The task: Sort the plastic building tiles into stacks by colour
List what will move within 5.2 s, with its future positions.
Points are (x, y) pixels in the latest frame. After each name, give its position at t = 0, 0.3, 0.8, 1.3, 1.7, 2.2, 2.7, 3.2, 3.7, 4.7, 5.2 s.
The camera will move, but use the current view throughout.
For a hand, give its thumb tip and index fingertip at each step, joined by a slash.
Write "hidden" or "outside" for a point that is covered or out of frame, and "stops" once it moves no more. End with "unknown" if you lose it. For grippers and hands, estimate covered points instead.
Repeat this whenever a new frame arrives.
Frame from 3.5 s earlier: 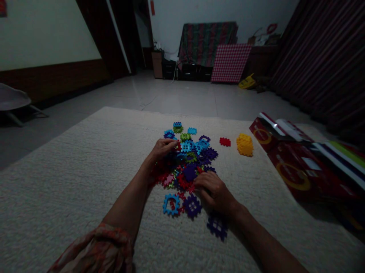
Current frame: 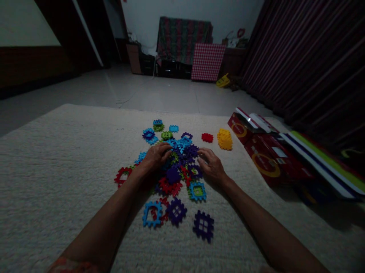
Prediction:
bunch of red tiles: (124, 176) (124, 176) (126, 191) (129, 190) (143, 180) (147, 169) (151, 172) (157, 179) (165, 183) (171, 179) (177, 177)
left hand: (170, 151)/(173, 151) (168, 150)/(172, 148) (133, 161)/(141, 155) (145, 173)/(142, 164) (155, 173)/(153, 158) (149, 169)/(155, 157) (161, 167)/(162, 164) (162, 166)/(162, 168) (164, 162)/(167, 173) (171, 170)/(168, 155) (172, 171)/(173, 161)
right hand: (199, 160)/(195, 155) (185, 178)/(182, 167) (177, 186)/(172, 180) (165, 192)/(163, 182) (171, 190)/(164, 183) (177, 173)/(170, 170) (178, 171)/(177, 167) (175, 171)/(174, 168) (175, 171)/(176, 168) (173, 178)/(175, 162) (173, 179)/(174, 162)

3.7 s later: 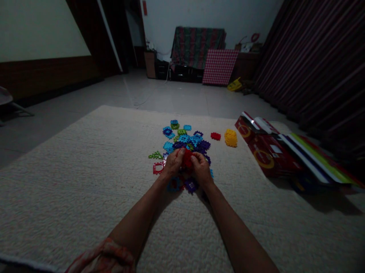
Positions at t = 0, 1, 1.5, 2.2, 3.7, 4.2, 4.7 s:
bunch of red tiles: (186, 159) (189, 158) (191, 158) (215, 156) (215, 161) (215, 161) (213, 157)
red square frame tile: (159, 168) (159, 168) (159, 168) (159, 168) (168, 165) stops
left hand: (183, 149)/(184, 158) (188, 155)/(185, 146) (189, 155)/(188, 150) (179, 150)/(178, 147) (166, 171)/(169, 162) (167, 167)/(169, 165) unknown
right hand: (191, 156)/(191, 155) (190, 160)/(191, 150) (189, 161)/(190, 151) (216, 157)/(215, 148) (191, 171)/(186, 169) (189, 172)/(188, 170) (208, 158)/(208, 152)

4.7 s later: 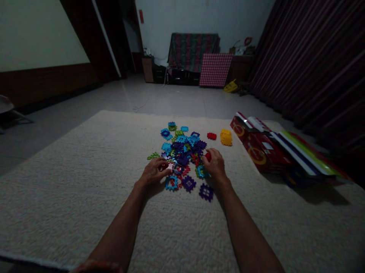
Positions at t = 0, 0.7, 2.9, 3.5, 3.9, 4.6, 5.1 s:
red square frame tile: (167, 164) (168, 165) (174, 164) (170, 159) (172, 160) (209, 151) (208, 150)
red cutout tile: hidden hidden (191, 160) (190, 161) (191, 159) (223, 152) (219, 152)
right hand: (204, 157)/(204, 152) (199, 160)/(202, 154) (205, 169)/(202, 169) (190, 164)/(189, 159) (192, 162)/(188, 157) (223, 155)/(220, 149) (223, 153)/(218, 147)

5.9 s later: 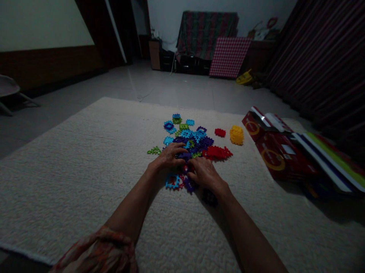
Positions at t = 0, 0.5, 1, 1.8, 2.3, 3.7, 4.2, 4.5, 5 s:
red lattice tile: (186, 172) (186, 172) (186, 172) (185, 173) (192, 156) hidden hidden hidden hidden
red arch frame tile: (178, 185) (178, 185) (178, 185) (178, 185) (178, 185) (178, 185) (174, 198) (171, 190) (190, 168)
light blue arch frame tile: (173, 181) (173, 181) (173, 181) (173, 181) (173, 181) (173, 181) (169, 190) (165, 183) (167, 180)
solid purple tile: (183, 155) (178, 155) hidden hidden hidden hidden (172, 160) stops
left hand: (182, 161)/(187, 153) (170, 154)/(177, 150) (183, 158)/(184, 153) (181, 152)/(182, 152) (184, 150)/(184, 151) (180, 164)/(181, 163) (166, 193)/(171, 182) (161, 185)/(166, 176) (171, 164)/(176, 165)
right hand: (190, 172)/(189, 167) (189, 170)/(186, 164) (189, 168)/(188, 168) (185, 175)/(188, 171) (190, 158)/(188, 157) (203, 165)/(201, 156) (176, 193)/(178, 188) (172, 190)/(173, 179) (187, 171)/(188, 161)

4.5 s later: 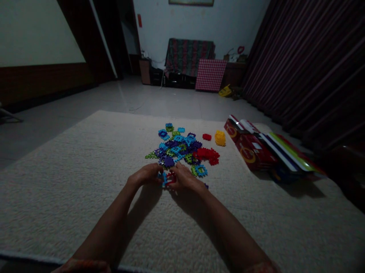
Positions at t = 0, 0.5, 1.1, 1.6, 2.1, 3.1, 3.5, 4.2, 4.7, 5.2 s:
bunch of red tiles: (206, 155) (206, 155) (208, 153) (210, 153) (213, 152) (215, 152) (215, 153) stops
red arch frame tile: (171, 180) (181, 164) (206, 153) hidden hidden hidden hidden hidden hidden hidden
left hand: (160, 182)/(164, 175) (168, 164)/(172, 165) (201, 157)/(201, 151) (203, 152)/(203, 150) (208, 155)/(210, 147) (207, 155)/(209, 151) (206, 157)/(212, 151) (203, 149)/(202, 149) (208, 161)/(209, 156) (205, 162)/(210, 150)
right hand: (170, 186)/(171, 177) (182, 169)/(182, 160) (206, 159)/(209, 150) (209, 159)/(211, 149) (215, 157)/(215, 148) (220, 157)/(218, 148) (221, 158)/(218, 148) (218, 159)/(216, 147) stops

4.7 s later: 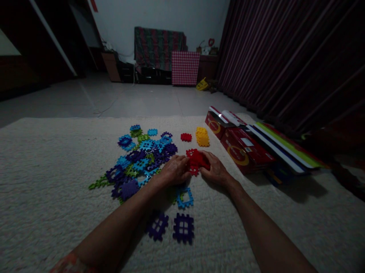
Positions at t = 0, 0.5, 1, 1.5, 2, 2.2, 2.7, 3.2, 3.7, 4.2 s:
purple round window tile: (157, 225) (157, 225) (157, 225) (157, 225) (157, 225) (157, 225) (157, 225) (152, 219) hidden hidden
purple square window tile: (184, 228) (184, 228) (184, 228) (184, 228) (184, 228) (184, 228) (184, 228) (169, 222) hidden hidden
pile of blue, purple and green tiles: (141, 161) (141, 161) (141, 161) (146, 157) (139, 161) (137, 163) (115, 175) (115, 176) (108, 171) (109, 177)
left hand: (189, 173)/(190, 165) (186, 175)/(190, 156) (172, 164)/(173, 165) (150, 149)/(153, 146) (135, 147)/(140, 147) (134, 146)/(138, 146) (170, 174)/(174, 171) (163, 182)/(167, 177) (137, 165)/(143, 164) (179, 153)/(182, 149)
right hand: (202, 167)/(198, 151) (202, 169)/(197, 152) (199, 167)/(195, 148) (161, 142)/(162, 136) (147, 149)/(146, 144) (147, 145)/(144, 142) (179, 182)/(172, 174) (160, 224)/(159, 195) (125, 217)/(125, 184) (189, 169)/(182, 168)

